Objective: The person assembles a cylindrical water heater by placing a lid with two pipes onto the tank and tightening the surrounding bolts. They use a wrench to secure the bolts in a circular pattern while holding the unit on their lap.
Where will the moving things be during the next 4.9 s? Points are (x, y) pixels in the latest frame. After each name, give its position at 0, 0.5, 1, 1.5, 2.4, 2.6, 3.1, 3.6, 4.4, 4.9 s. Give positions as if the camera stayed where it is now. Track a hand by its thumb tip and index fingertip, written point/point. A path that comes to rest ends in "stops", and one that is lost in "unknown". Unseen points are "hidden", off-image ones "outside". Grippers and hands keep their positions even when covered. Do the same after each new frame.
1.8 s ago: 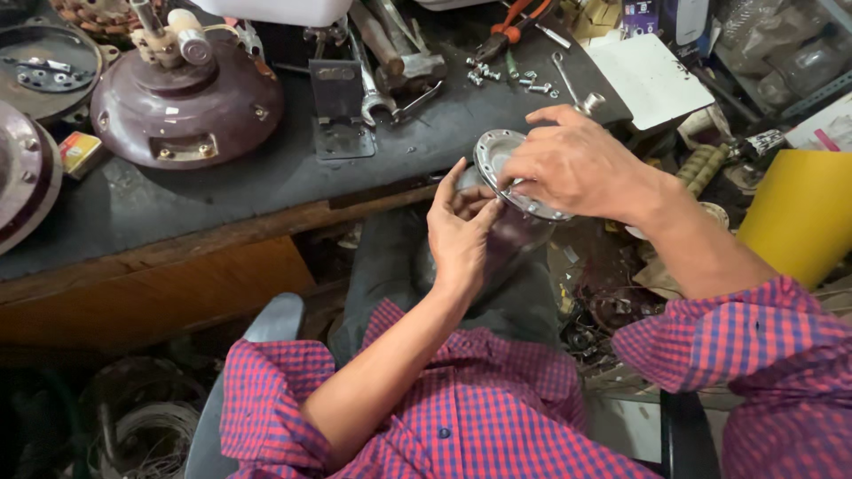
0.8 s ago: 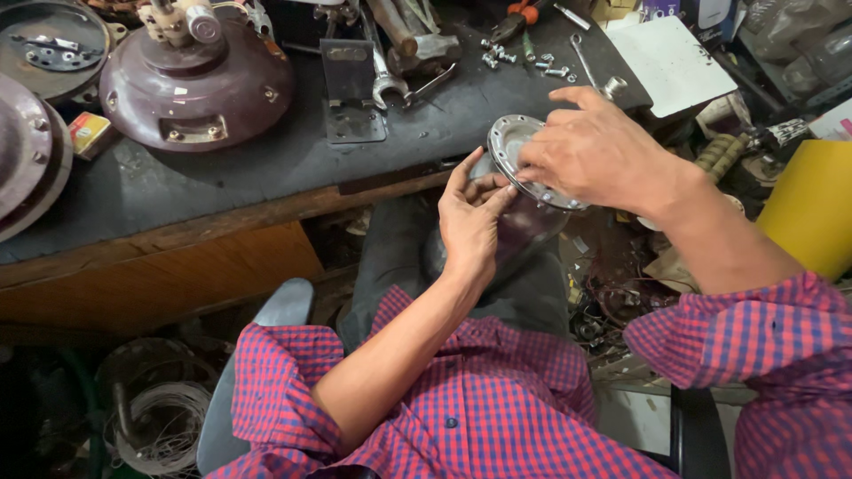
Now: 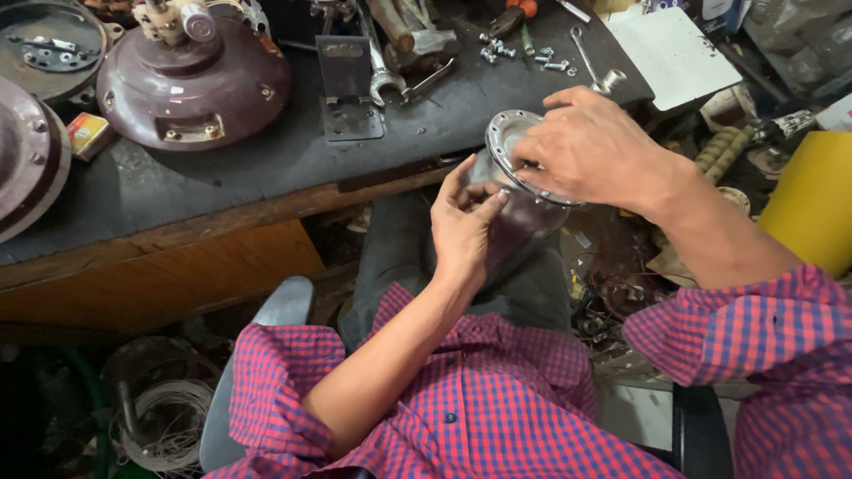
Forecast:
steel water heater tank with red and blue pipes: (516, 209) (512, 214) (510, 216) (516, 216) (516, 216) (528, 216) (525, 213) (499, 209) (404, 222) (397, 223)
small slotted metal bracket: hidden (585, 197) (585, 197) (585, 197) (585, 197) (585, 197) (583, 194) (555, 213) (434, 213) (443, 217)
small silver bolt: (519, 169) (526, 165) (521, 172) (565, 88) (533, 73) hidden hidden hidden hidden hidden
small silver nut: (506, 190) (491, 196) (484, 191) (488, 112) (520, 75) hidden hidden hidden hidden hidden
left hand: (504, 199)/(476, 159) (491, 202)/(468, 165) (484, 196)/(458, 158) (485, 123)/(467, 62) (526, 103)/(521, 74) (567, 164)/(558, 114) (552, 185)/(557, 160) (512, 207)/(501, 165) (378, 197)/(367, 162) (394, 206)/(371, 168)
right hand: (520, 182)/(527, 160) (528, 179)/(527, 157) (522, 184)/(526, 165) (576, 97)/(579, 74) (538, 84)/(541, 63) (605, 107)/(605, 96) (615, 207)/(594, 175) (587, 229)/(583, 179) (475, 191)/(466, 169) (465, 201)/(462, 178)

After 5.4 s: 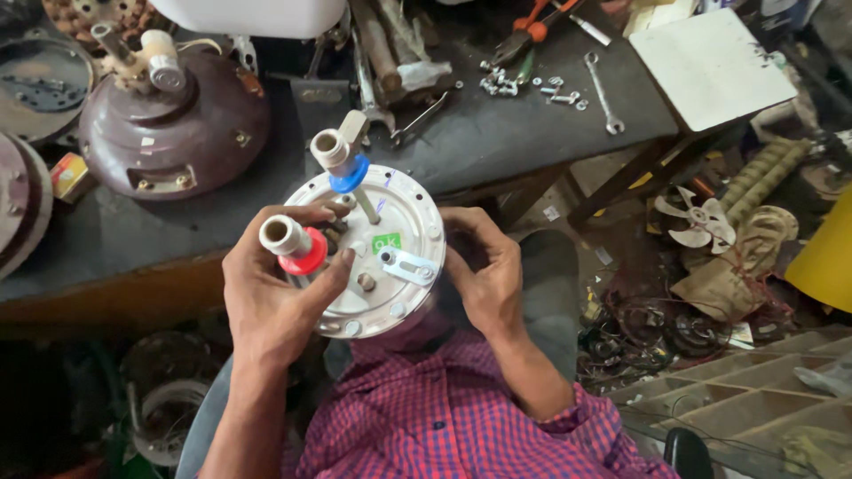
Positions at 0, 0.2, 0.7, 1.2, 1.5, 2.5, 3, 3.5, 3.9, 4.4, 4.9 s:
steel water heater tank with red and blue pipes: (379, 259) (374, 261) (379, 263) (379, 272) (375, 285) (371, 286) stops
small slotted metal bracket: (409, 266) (404, 266) (398, 265) (392, 269) (385, 278) (376, 273) stops
left hand: (350, 257)/(327, 220) (346, 256)/(324, 220) (337, 252)/(316, 220) (325, 252)/(302, 222) (318, 258)/(301, 225) (309, 256)/(294, 224) (311, 255)/(297, 222) (309, 259)/(295, 226) stops
right hand: (435, 249)/(435, 224) (436, 243)/(438, 222) (433, 245)/(440, 218) (430, 244)/(429, 219) (431, 256)/(432, 242) (424, 252)/(425, 229) (415, 256)/(418, 233) (423, 252)/(431, 236) (419, 259)/(420, 235) (420, 253)/(427, 235) (421, 255)/(418, 234)

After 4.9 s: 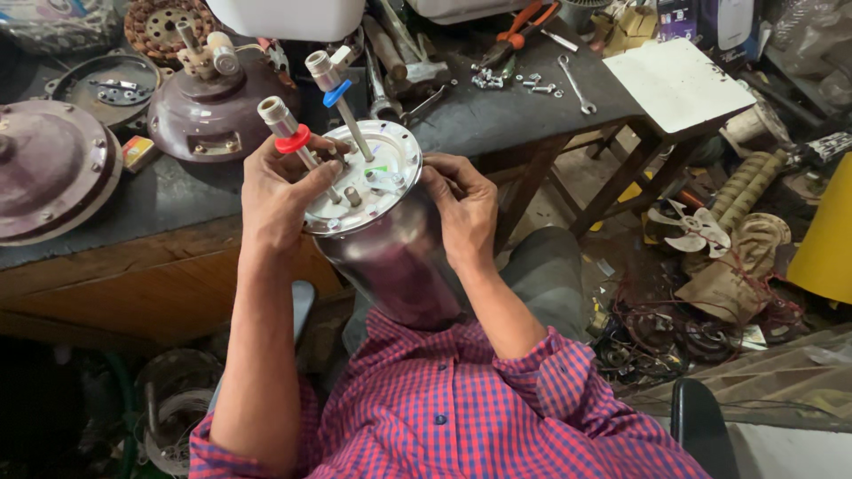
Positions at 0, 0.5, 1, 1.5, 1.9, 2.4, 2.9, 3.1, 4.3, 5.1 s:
steel water heater tank with red and blue pipes: (381, 216) (381, 216) (381, 216) (381, 216) (374, 218) (370, 229) (377, 222) (381, 218) (372, 219) (373, 226)
small silver combination wrench: (575, 84) (575, 84) (575, 84) (575, 84) (575, 84) (575, 84) (575, 84) (575, 80) (607, 37) (415, 206)
small slotted metal bracket: (385, 180) (386, 182) (385, 180) (385, 180) (373, 189) (362, 191) (377, 188) (384, 187) (395, 186) (397, 187)
left hand: (336, 169)/(326, 146) (337, 170)/(327, 148) (338, 169)/(328, 145) (332, 169)/(328, 145) (322, 177)/(316, 152) (317, 180)/(311, 155) (331, 171)/(319, 154) (336, 173)/(322, 159) (355, 176)/(321, 154) (361, 176)/(335, 144)
right hand: (422, 172)/(420, 160) (416, 176)/(428, 161) (418, 176)/(428, 164) (484, 98)/(492, 88) (453, 152)/(452, 136) (396, 184)/(403, 175) (468, 157)/(466, 142) (564, 106)/(567, 95) (610, 52)/(611, 39) (429, 255)/(421, 224)

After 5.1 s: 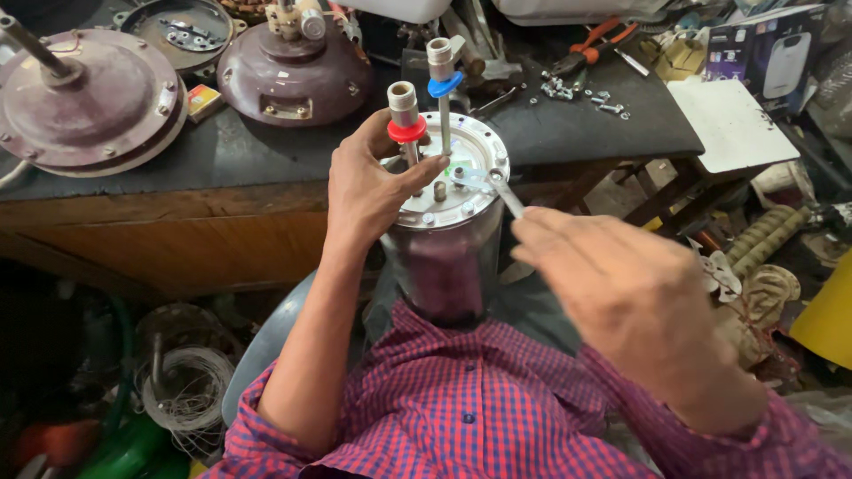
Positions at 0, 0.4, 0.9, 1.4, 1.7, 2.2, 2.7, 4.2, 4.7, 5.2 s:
steel water heater tank with red and blue pipes: (442, 213) (447, 215) (449, 212) (452, 215) (461, 209) (458, 207) (462, 206) (508, 206) (487, 184) (477, 191)
small silver combination wrench: (514, 204) (512, 215) (513, 218) (539, 219) (571, 213) (572, 194) (576, 180) hidden (582, 186) (582, 171)
small slotted metal bracket: (475, 178) (482, 179) (483, 182) (495, 181) (510, 176) (516, 173) (522, 168) hidden (553, 167) (541, 164)
left hand: (443, 160)/(419, 122) (436, 168)/(424, 128) (438, 165)/(426, 125) (463, 154)/(478, 54) (478, 150)/(485, 33) (493, 151)/(475, 36) (497, 157)/(467, 33) (570, 208)/(557, 67) (532, 161)/(504, 35) (522, 148)/(489, 30)
right hand: (526, 256)/(527, 224) (497, 248)/(508, 228) (482, 247)/(513, 235) (535, 224)/(560, 220) (590, 202)/(610, 207) (577, 210)/(580, 194) (563, 194)/(594, 194) (581, 154)/(577, 141) (594, 211)/(580, 167) (588, 187)/(569, 155)

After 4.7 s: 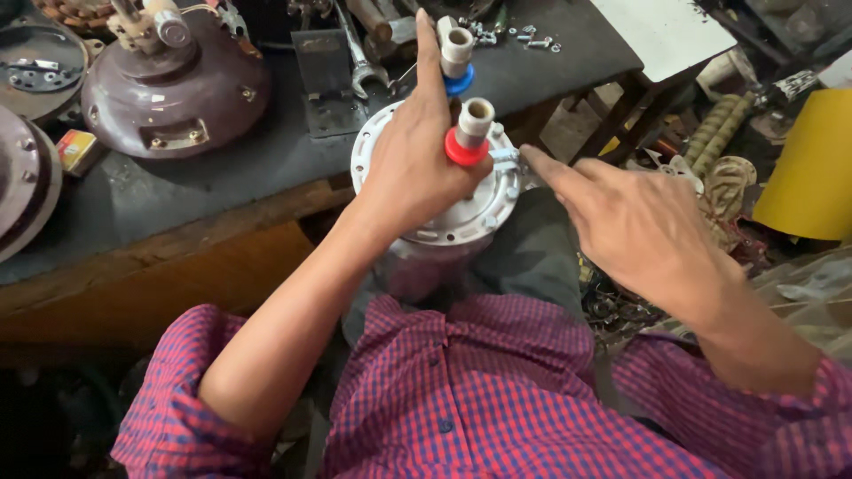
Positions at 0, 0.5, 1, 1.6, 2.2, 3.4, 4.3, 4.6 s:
steel water heater tank with red and blue pipes: (434, 193) (425, 201) (422, 206) (418, 195) (423, 204) stops
small silver combination wrench: (539, 180) (535, 162) (532, 142) (474, 68) (486, 78) stops
small slotted metal bracket: (503, 157) (489, 155) (479, 160) (481, 159) (475, 160) (479, 165) (473, 164) (482, 161)
left hand: (479, 153)/(407, 14) (465, 140)/(390, 10) (445, 146)/(387, 2) (449, 147)/(390, 4) (453, 146)/(396, 5) stops
right hand: (559, 197)/(533, 150) (547, 175)/(518, 141) (524, 141)/(530, 129) (481, 76)/(481, 51) (488, 164)/(491, 139) (504, 161)/(494, 111) (483, 162)/(486, 141) (525, 131)/(516, 117)

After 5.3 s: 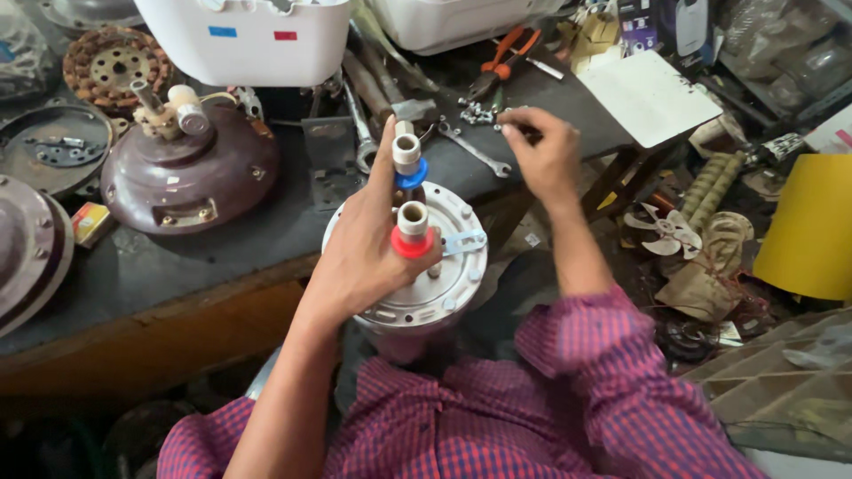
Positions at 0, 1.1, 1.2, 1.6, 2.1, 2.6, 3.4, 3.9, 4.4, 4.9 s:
steel water heater tank with red and blue pipes: (405, 263) (409, 285) (409, 284) (403, 283) (404, 283) (405, 285) (403, 287) (410, 298) (396, 289) (395, 287)
small slotted metal bracket: (462, 243) (460, 253) (460, 252) (453, 253) (454, 249) (447, 234) (499, 146) (502, 159) (505, 178) (505, 178)
left hand: (430, 242)/(377, 113) (434, 244)/(384, 119) (432, 244)/(382, 119) (429, 249)/(380, 117) (429, 248)/(376, 120) (433, 249)/(376, 119) (432, 259)/(379, 123) (430, 242)/(331, 116) (586, 319)/(675, 295) outside
right hand: (505, 131)/(503, 121) (452, 272)/(448, 220) (453, 269)/(452, 223) (450, 270)/(448, 216) (458, 265)/(441, 223) (454, 255)/(448, 224) (508, 150)/(507, 143) (408, 197)/(389, 140) (384, 170)/(361, 156) (382, 170)/(365, 158)

